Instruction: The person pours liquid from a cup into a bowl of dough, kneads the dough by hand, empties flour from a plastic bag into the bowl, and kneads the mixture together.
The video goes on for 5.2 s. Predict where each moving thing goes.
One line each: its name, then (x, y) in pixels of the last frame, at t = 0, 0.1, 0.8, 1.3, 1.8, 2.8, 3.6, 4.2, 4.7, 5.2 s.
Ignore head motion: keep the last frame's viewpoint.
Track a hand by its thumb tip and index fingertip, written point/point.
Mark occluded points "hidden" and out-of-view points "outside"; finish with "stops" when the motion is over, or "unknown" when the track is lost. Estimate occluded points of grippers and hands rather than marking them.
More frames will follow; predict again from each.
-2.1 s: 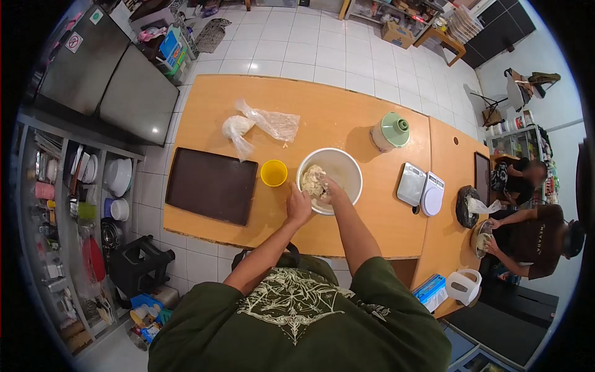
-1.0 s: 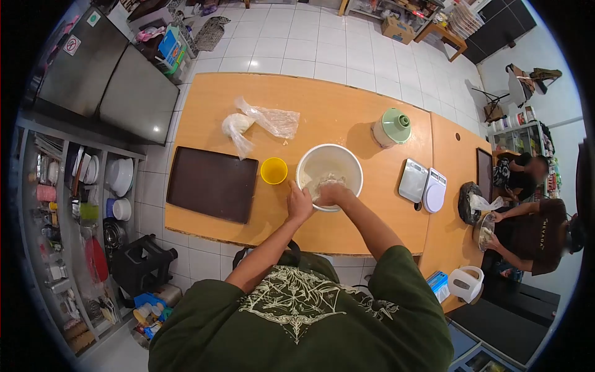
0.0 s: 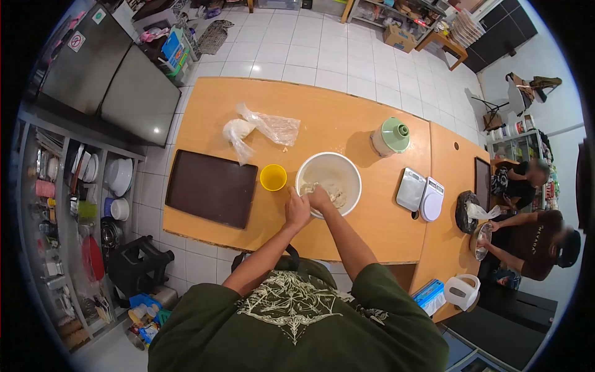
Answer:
right hand: (303, 189)/(306, 188) (307, 197)/(314, 192) (310, 197)/(324, 191) (316, 189)/(323, 183) (329, 193)/(332, 178) (333, 172)/(320, 178) (317, 180)/(325, 178) (326, 202)/(324, 196) (307, 186)/(316, 183) (322, 184)/(326, 179)

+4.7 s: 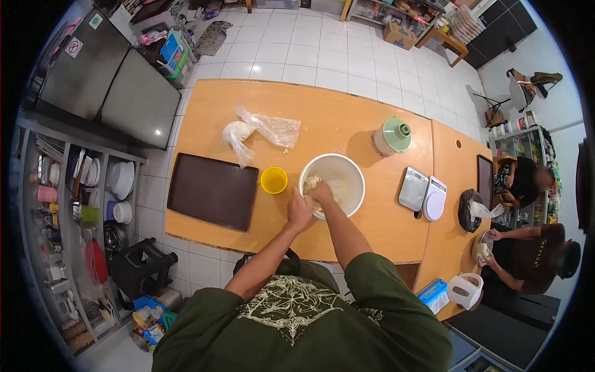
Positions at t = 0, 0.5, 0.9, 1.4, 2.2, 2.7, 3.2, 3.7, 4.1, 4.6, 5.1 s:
pale lump of dough: (314, 188) (320, 191) (321, 195) (320, 201) (317, 193) (318, 196) (317, 186) (317, 186) stops
right hand: (309, 188)/(317, 184) (323, 186)/(327, 180) (313, 196)/(318, 188) (330, 204)/(332, 200) (323, 189)/(327, 187) (327, 192)/(330, 193) (331, 179)/(322, 176) (325, 182)/(331, 179) (320, 163)/(319, 166) (317, 178)/(321, 175) (313, 167)/(315, 168)

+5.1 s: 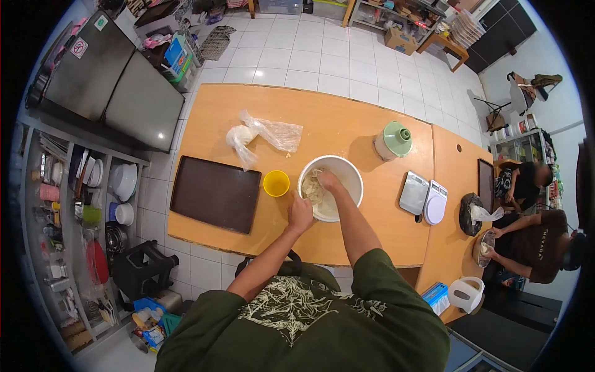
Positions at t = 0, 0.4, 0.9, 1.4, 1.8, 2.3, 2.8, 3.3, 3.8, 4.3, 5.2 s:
pale lump of dough: (314, 188) (316, 192) (315, 196) (313, 189) (318, 191) (318, 191) (319, 196) (315, 194) (314, 197) (333, 179) (322, 185)
right hand: (315, 171)/(316, 172) (312, 194)/(314, 191) (309, 194)/(309, 195) (322, 167)/(316, 171) (328, 165)/(320, 164) (315, 180)/(321, 179) (319, 207)/(321, 197) (309, 201)/(320, 190) (306, 189)/(312, 190) (327, 180)/(338, 171) (328, 191)/(328, 180)

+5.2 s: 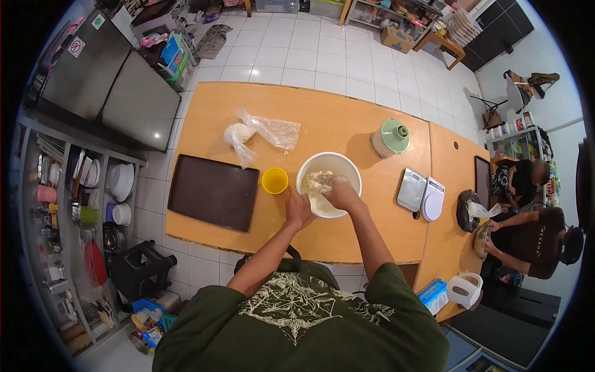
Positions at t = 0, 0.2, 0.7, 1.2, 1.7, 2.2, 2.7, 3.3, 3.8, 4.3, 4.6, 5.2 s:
right hand: (327, 187)/(327, 177) (325, 170)/(320, 172) (312, 171)/(311, 173) (324, 165)/(313, 170) (333, 177)/(338, 175) (322, 170)/(321, 169) (306, 191)/(312, 188) (301, 196)/(301, 191) (321, 172)/(323, 167) (314, 187)/(315, 180) (315, 199)/(319, 198) (306, 180)/(316, 179)

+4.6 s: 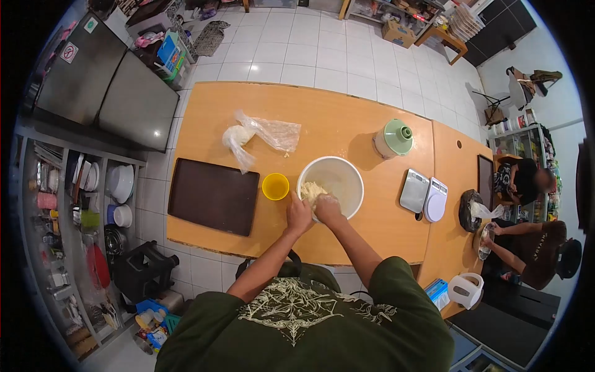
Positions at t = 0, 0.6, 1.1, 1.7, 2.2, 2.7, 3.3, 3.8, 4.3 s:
right hand: (316, 203)/(321, 202) (307, 184)/(318, 182) (312, 199)/(309, 196) (306, 174)/(308, 174) (317, 207)/(321, 202) (305, 202)/(310, 198) (315, 207)/(313, 203) (332, 187)/(334, 185) (316, 189)/(318, 190)

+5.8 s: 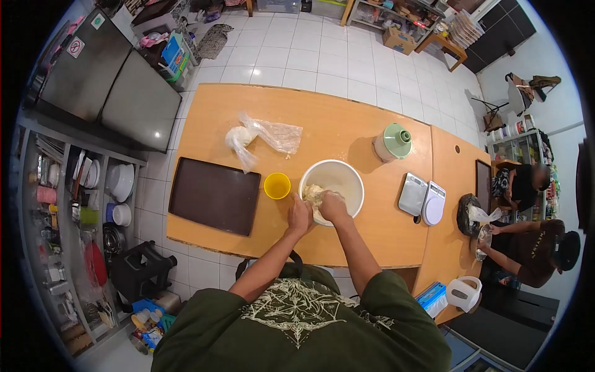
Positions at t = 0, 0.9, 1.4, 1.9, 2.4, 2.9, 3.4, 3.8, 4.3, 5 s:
pale lump of dough: (316, 196) (314, 191) (324, 195) (329, 193) (327, 191) (327, 194) (322, 190) (323, 188) (322, 190) (316, 194)
right hand: (321, 200)/(324, 197) (311, 194)/(314, 186) (326, 180)/(320, 183) (335, 185)/(332, 182) (322, 192)/(322, 191) (337, 185)/(328, 181) (322, 187)/(326, 179) (338, 185)/(332, 178) (314, 199)/(315, 188) (317, 199)/(314, 192)

